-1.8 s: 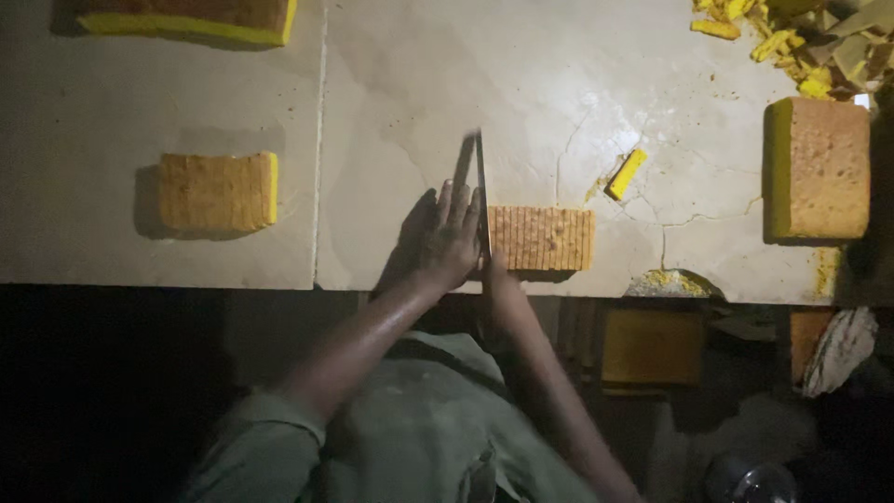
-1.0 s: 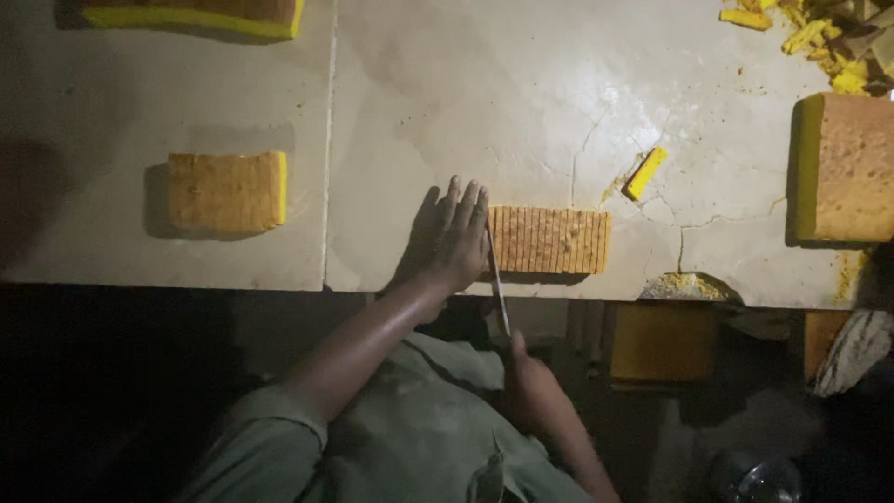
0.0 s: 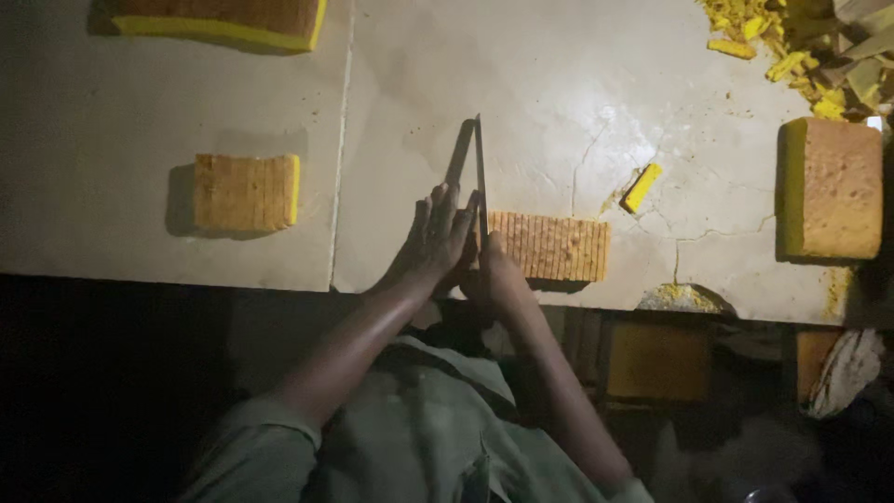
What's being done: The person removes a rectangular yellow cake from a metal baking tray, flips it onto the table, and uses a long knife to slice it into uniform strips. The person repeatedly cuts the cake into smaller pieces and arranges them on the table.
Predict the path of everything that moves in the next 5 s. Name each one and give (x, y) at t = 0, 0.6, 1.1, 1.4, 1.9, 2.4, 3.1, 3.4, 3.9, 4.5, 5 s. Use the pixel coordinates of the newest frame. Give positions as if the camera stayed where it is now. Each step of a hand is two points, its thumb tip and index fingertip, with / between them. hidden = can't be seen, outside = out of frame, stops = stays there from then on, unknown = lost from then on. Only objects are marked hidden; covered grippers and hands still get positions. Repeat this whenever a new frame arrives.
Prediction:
long knife: (482, 196) (476, 192) (477, 238) (470, 216) (473, 216) (544, 266) (595, 192) (541, 136) (319, 53) (557, 247) (717, 272)
rectangular yellow cake loaf: (532, 246) (532, 246) (532, 247) (533, 244) (531, 245) (528, 245) (519, 240) (452, 166) (223, 59) (243, 78) (243, 78)
left hand: (466, 247)/(471, 190) (466, 226)/(468, 183) (469, 233)/(463, 187) (453, 228)/(458, 183) (450, 230)/(446, 184) (441, 240)/(433, 200) (462, 276)/(445, 230) (392, 193)/(370, 151) (183, 93)/(123, 39) (507, 299)/(512, 252) (684, 314)/(699, 278)
right hand: (464, 280)/(487, 268) (460, 270)/(478, 262) (493, 281)/(469, 307) (447, 279)/(460, 266) (472, 274)/(469, 282) (503, 343)/(527, 316) (588, 262)/(594, 248) (528, 206)/(537, 196) (344, 141)/(337, 117) (622, 288)/(617, 264) (698, 335)/(701, 330)

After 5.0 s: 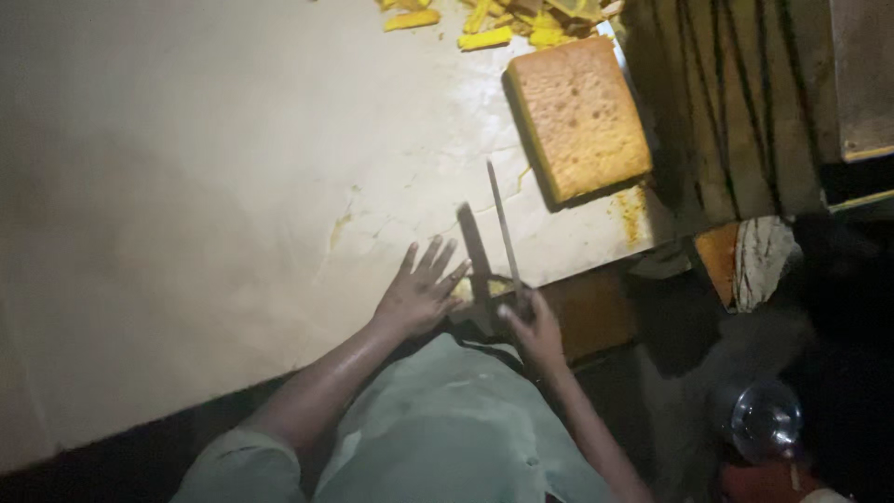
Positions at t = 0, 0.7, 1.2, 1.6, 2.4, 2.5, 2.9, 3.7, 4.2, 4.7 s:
long knife: (506, 238) (609, 173) (418, 195) (408, 276) (332, 246) (331, 260) (355, 296) (343, 251) (356, 301) (372, 336)
rectangular yellow cake loaf: (555, 126) (561, 133) (341, 275) (292, 303) (253, 322) (247, 326) (245, 326) (255, 318) stops
thin yellow cake slice: hidden hidden hidden hidden hidden hidden (334, 283) (258, 131) stops
left hand: (460, 303)/(466, 261) (554, 81)/(552, 51) (277, 264)/(230, 239) (362, 324)/(352, 247) (331, 296)/(318, 261) (330, 300)/(312, 260) (334, 302)/(315, 261) (322, 289)/(305, 251) (325, 290)/(306, 253) (314, 294)/(296, 257)
right hand: (504, 310)/(516, 301) (584, 232)/(589, 229) (440, 277)/(434, 263) (425, 338)/(429, 322) (354, 322)/(365, 300) (350, 354)/(365, 321) (370, 370)/(376, 346) (366, 324)/(374, 289) (377, 384)/(378, 341) (374, 430)/(390, 371)

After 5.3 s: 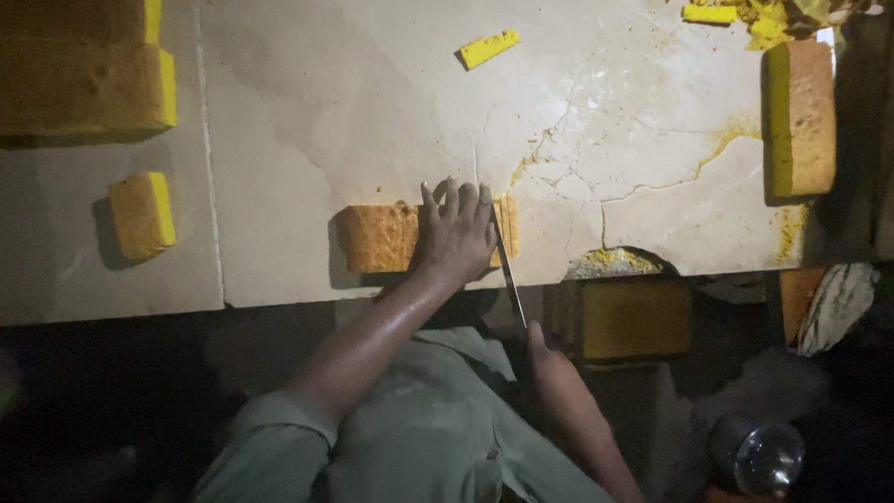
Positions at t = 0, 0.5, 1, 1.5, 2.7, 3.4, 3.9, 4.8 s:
long knife: (511, 279) (490, 208) (486, 189) (484, 228) (473, 237) (465, 204) (462, 247) (445, 202)
left hand: (490, 230)/(479, 187) (481, 227)/(471, 185) (476, 223)/(469, 177) (475, 222)/(464, 179) (462, 227)/(451, 183) (452, 225)/(444, 181) (449, 227)/(437, 183) (437, 226)/(428, 185)
right hand: (516, 339)/(519, 345) (503, 266)/(503, 277) (476, 277)/(498, 248) (491, 307)/(500, 271) (464, 315)/(492, 271) (468, 271)/(480, 259) (451, 318)/(470, 293) (436, 262)/(448, 264)

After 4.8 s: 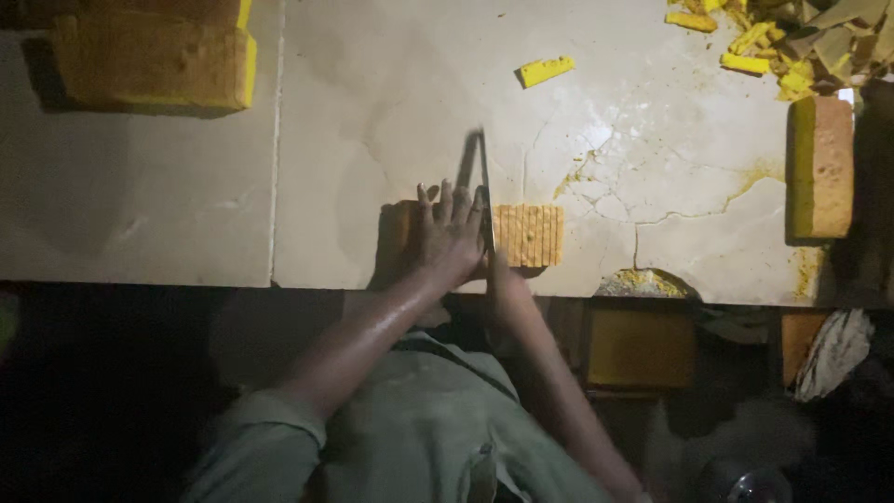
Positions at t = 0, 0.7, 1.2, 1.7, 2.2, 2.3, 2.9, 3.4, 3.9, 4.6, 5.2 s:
long knife: (489, 210) (488, 259) (474, 195) (473, 203) (468, 241) (469, 212) (463, 235) (470, 282) (458, 264) (459, 292) (443, 286)
left hand: (479, 232)/(475, 192) (477, 233)/(469, 190) (465, 229)/(465, 185) (469, 227)/(462, 182) (465, 228)/(458, 184) (464, 220)/(456, 178) (457, 228)/(450, 185) (453, 237)/(447, 193) (443, 233)/(440, 191) (440, 231)/(436, 191) (426, 234)/(422, 190)
right hand: (478, 266)/(483, 271) (490, 320)/(498, 297) (467, 263)/(471, 272) (454, 295)/(472, 270) (471, 293)/(471, 292) (455, 296)/(479, 259) (459, 320)/(477, 276) (467, 347)/(485, 340) (460, 337)/(471, 307) (446, 383)/(468, 317) (423, 359)/(448, 301)

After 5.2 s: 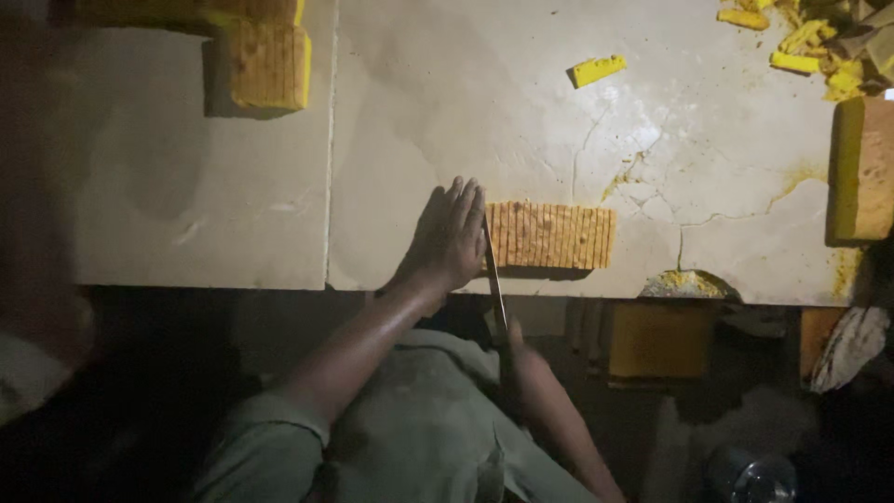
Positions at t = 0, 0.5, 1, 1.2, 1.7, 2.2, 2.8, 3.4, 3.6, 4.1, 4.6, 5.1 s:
long knife: (496, 286) (481, 191) (481, 204) (477, 218) (476, 199) (471, 275) (619, 191) (422, 126) (306, 111) (458, 184) (679, 204) (764, 329)
rectangular yellow cake loaf: (535, 235) (533, 233) (534, 234) (532, 235) (534, 234) (524, 235) (526, 232) (342, 178) (230, 151) (205, 143) stops
left hand: (478, 234)/(474, 191) (468, 221)/(469, 178) (469, 225)/(469, 177) (475, 231)/(462, 181) (459, 227)/(459, 183) (464, 230)/(455, 182) (429, 259)/(427, 228) (315, 222)/(234, 180) (222, 203)/(121, 159) (191, 203)/(105, 180) (505, 284)/(479, 241) (705, 192)/(718, 160)
right hand: (478, 359)/(499, 302) (501, 233)/(468, 249) (472, 277)/(489, 254) (467, 294)/(485, 261) (464, 278)/(472, 258) (456, 346)/(472, 302) (614, 270)/(613, 262) (445, 198)/(441, 182) (351, 179)/(335, 162) (518, 228)/(517, 197) (680, 269)/(680, 260) (761, 378)/(772, 376)

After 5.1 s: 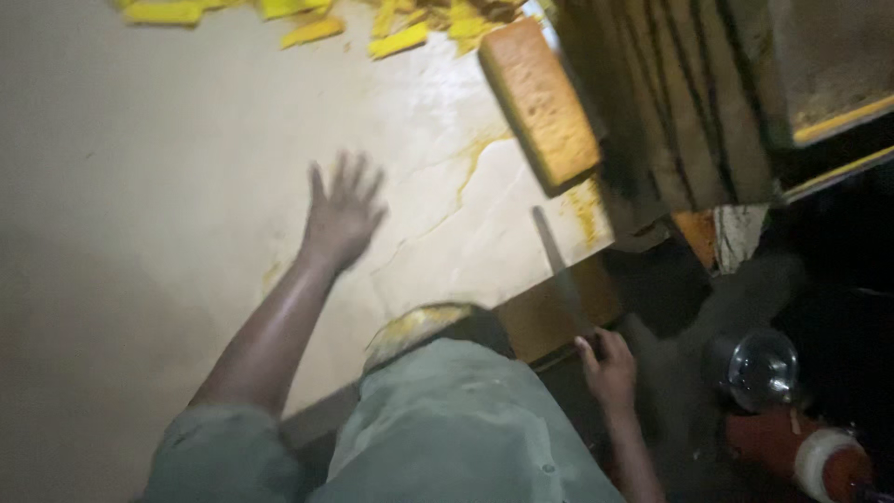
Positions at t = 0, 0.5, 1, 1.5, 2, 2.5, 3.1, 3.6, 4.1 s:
long knife: (566, 286) (596, 304) (579, 235) (462, 316) (184, 257) (151, 233) (239, 323) (274, 321) (233, 375)
rectangular yellow cake loaf: (539, 103) (514, 127) (397, 158) (139, 329) (146, 326) (159, 322) (141, 323) (139, 333) outside
left hand: (385, 212)/(381, 171) (579, 158)/(564, 159) (417, 189)/(397, 114) (183, 356)/(97, 339) (187, 399)/(140, 354) (160, 385)/(122, 349) (204, 376)/(156, 338) (218, 402)/(192, 354) (41, 281)/outside
right hand: (579, 343)/(594, 333) (582, 358)/(599, 360) (585, 302)/(598, 296) (477, 372)/(482, 341) (239, 329)/(236, 294) (200, 297)/(205, 280) (276, 381)/(281, 354) (308, 364)/(318, 372) (307, 370)/(291, 330)

